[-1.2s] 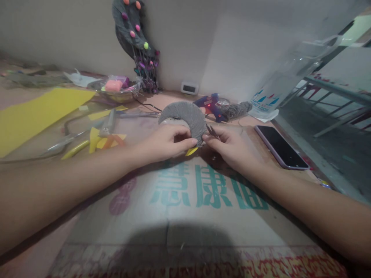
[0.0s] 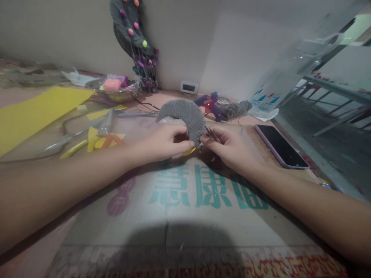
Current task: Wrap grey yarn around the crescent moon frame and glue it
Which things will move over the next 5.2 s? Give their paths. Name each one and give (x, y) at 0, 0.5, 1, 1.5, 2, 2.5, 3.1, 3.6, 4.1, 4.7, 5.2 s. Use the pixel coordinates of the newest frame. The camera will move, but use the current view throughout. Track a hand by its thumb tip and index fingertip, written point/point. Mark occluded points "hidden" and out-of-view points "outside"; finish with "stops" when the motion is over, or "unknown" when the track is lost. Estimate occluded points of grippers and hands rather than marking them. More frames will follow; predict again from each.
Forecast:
grey yarn-wrapped crescent moon: (189, 113) (187, 113) (183, 107) (184, 108) (184, 110) (184, 108) (185, 109) stops
pink thread snips: (212, 135) (212, 136) (206, 138) (205, 141) (205, 142) (206, 140) (204, 142) stops
left hand: (193, 145)/(183, 148) (195, 132)/(180, 145) (193, 128)/(178, 141) (193, 129)/(179, 143) stops
right hand: (199, 138)/(202, 142) (199, 137)/(202, 142) (208, 141)/(199, 139) (203, 143)/(199, 141) (202, 144)/(202, 147) (204, 144)/(200, 140) (204, 145)/(202, 147) (202, 147)/(202, 146) (201, 145)/(201, 150) (203, 146)/(202, 145) (201, 145)/(203, 149)

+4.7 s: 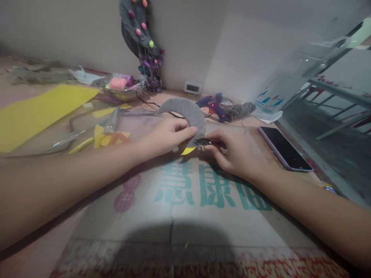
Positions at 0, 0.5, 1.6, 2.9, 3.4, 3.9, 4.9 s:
grey yarn-wrapped crescent moon: (190, 110) (190, 111) (196, 111) (203, 103) (201, 104) (201, 106) (197, 109)
pink thread snips: (208, 143) (207, 143) (221, 141) (225, 132) (223, 132) (224, 132) (219, 138)
left hand: (198, 130)/(185, 144) (199, 131)/(185, 143) (204, 144)/(186, 150) (198, 129)/(192, 137) (202, 139)/(195, 144) (202, 135)/(192, 145) (198, 141)/(191, 148)
right hand: (207, 147)/(206, 146) (205, 146)/(207, 149) (205, 139)/(210, 146) (212, 130)/(216, 138) (210, 132)/(214, 140) (211, 132)/(214, 142) (204, 136)/(213, 147)

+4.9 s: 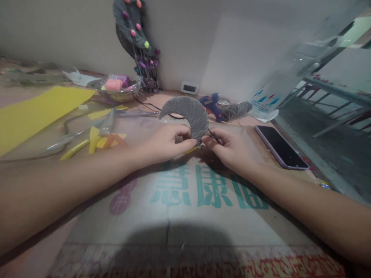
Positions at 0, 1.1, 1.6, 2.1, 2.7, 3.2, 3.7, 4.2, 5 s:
grey yarn-wrapped crescent moon: (192, 110) (184, 104) (185, 105) (190, 111) (193, 112) (192, 114) (194, 111) (192, 113) (191, 113)
pink thread snips: (216, 138) (206, 138) (205, 138) (214, 133) (217, 135) (218, 134) (219, 131) stops
left hand: (194, 142)/(187, 148) (191, 127)/(177, 142) (192, 128)/(179, 143) (196, 135)/(181, 147) (197, 144)/(186, 150) (196, 142)/(184, 150) (197, 146)/(189, 152) (193, 140)/(185, 153) (197, 147)/(189, 151)
right hand: (200, 136)/(209, 147) (204, 141)/(197, 138) (203, 140)/(195, 138) (202, 137)/(203, 137) (204, 134)/(205, 141) (203, 134)/(205, 141) (205, 132)/(209, 140) (205, 133)/(203, 139) (205, 132)/(215, 142)

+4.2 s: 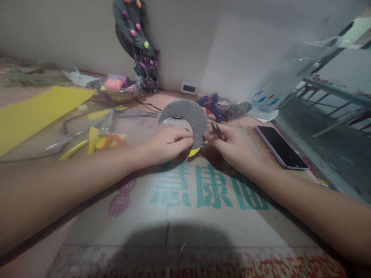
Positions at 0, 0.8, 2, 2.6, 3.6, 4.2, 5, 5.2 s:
grey yarn-wrapped crescent moon: (192, 113) (191, 113) (191, 111) (193, 107) (190, 104) stops
pink thread snips: (219, 133) (217, 130) (215, 133) (217, 132) (205, 139) stops
left hand: (193, 140)/(185, 153) (196, 147)/(189, 152) (196, 143)/(186, 149) (196, 143)/(187, 147) (191, 145)/(184, 146) stops
right hand: (204, 134)/(203, 140) (205, 132)/(215, 142) (202, 135)/(200, 139) (203, 133)/(203, 139) (205, 141)/(200, 140) (205, 141)/(201, 139) stops

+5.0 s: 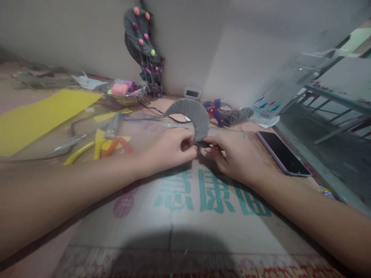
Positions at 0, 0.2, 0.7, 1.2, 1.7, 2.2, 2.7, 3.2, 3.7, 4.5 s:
grey yarn-wrapped crescent moon: (195, 110) (194, 112) (196, 112) (199, 117) (195, 115) (195, 114) (192, 111) (193, 112) (193, 111) (195, 109)
pink thread snips: (208, 144) (207, 145) (217, 137) (220, 133) (216, 139) (216, 139) (210, 141) (211, 142) (209, 144) (209, 146)
left hand: (192, 149)/(186, 150) (192, 150)/(185, 150) (197, 145)/(190, 150) (202, 142)/(188, 153) (201, 143)/(190, 152) (198, 144)/(188, 150) (195, 141)/(185, 148) (195, 141)/(186, 149) (193, 140)/(186, 149) (194, 143)/(186, 149)
right hand: (207, 147)/(202, 146) (206, 147)/(203, 145) (209, 143)/(209, 134) (209, 137)/(210, 144) (204, 141)/(204, 147) (211, 142)/(205, 138) (211, 145)/(207, 143) (213, 144)/(206, 142) (211, 146)/(205, 143) (210, 147)/(206, 146)

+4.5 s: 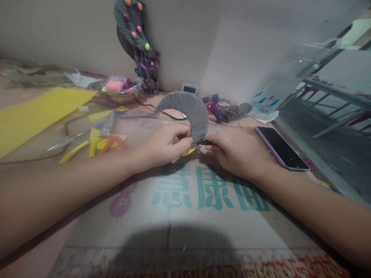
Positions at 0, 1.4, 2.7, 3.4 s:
grey yarn-wrapped crescent moon: (192, 105) (181, 99) (181, 99) (177, 99)
pink thread snips: (208, 143) (192, 167) (195, 165) (195, 165)
left hand: (192, 140)/(183, 146) (185, 123)/(176, 132) (187, 120)/(188, 121) (187, 118)/(180, 127)
right hand: (208, 143)/(204, 143) (193, 169)/(189, 148) (212, 115)/(213, 109) (212, 116)/(213, 112)

